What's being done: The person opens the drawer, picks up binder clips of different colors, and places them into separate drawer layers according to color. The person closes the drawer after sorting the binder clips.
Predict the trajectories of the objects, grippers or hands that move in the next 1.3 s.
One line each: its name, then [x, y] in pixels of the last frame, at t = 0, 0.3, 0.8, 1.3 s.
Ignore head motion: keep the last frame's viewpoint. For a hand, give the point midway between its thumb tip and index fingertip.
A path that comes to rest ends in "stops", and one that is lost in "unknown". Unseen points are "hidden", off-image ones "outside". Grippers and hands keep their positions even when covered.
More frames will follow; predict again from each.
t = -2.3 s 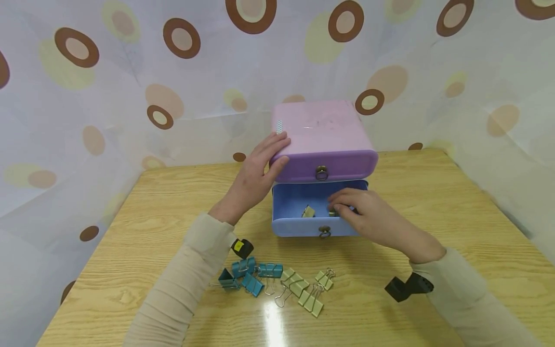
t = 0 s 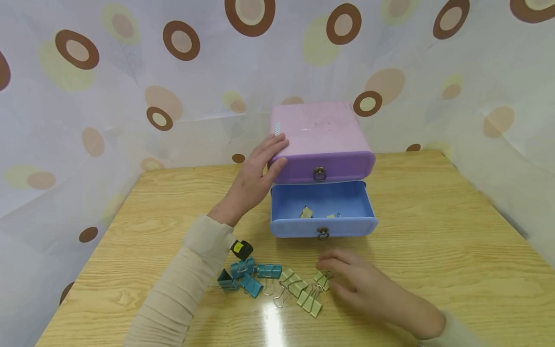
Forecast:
right hand: [328, 271] [326, 277] [325, 281] [325, 284]

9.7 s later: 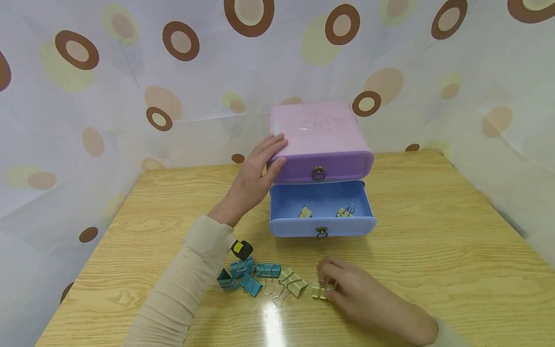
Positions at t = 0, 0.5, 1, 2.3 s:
large yellow binder clip: [322, 291] [325, 270] [329, 237] [335, 210]
right hand: [326, 284] [330, 267] [335, 235] [343, 202]

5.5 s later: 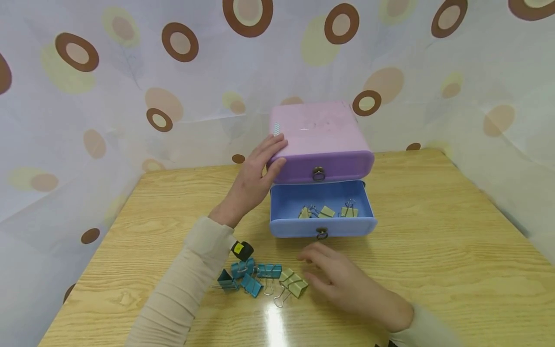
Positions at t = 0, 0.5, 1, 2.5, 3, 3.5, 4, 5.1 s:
large yellow binder clip: [293, 283] [293, 283] [292, 282] [310, 269] [313, 256] [315, 240] [325, 213] [335, 204]
right hand: [305, 263] [300, 273] [294, 275] [314, 264] [317, 251] [321, 236] [331, 210] [342, 198]

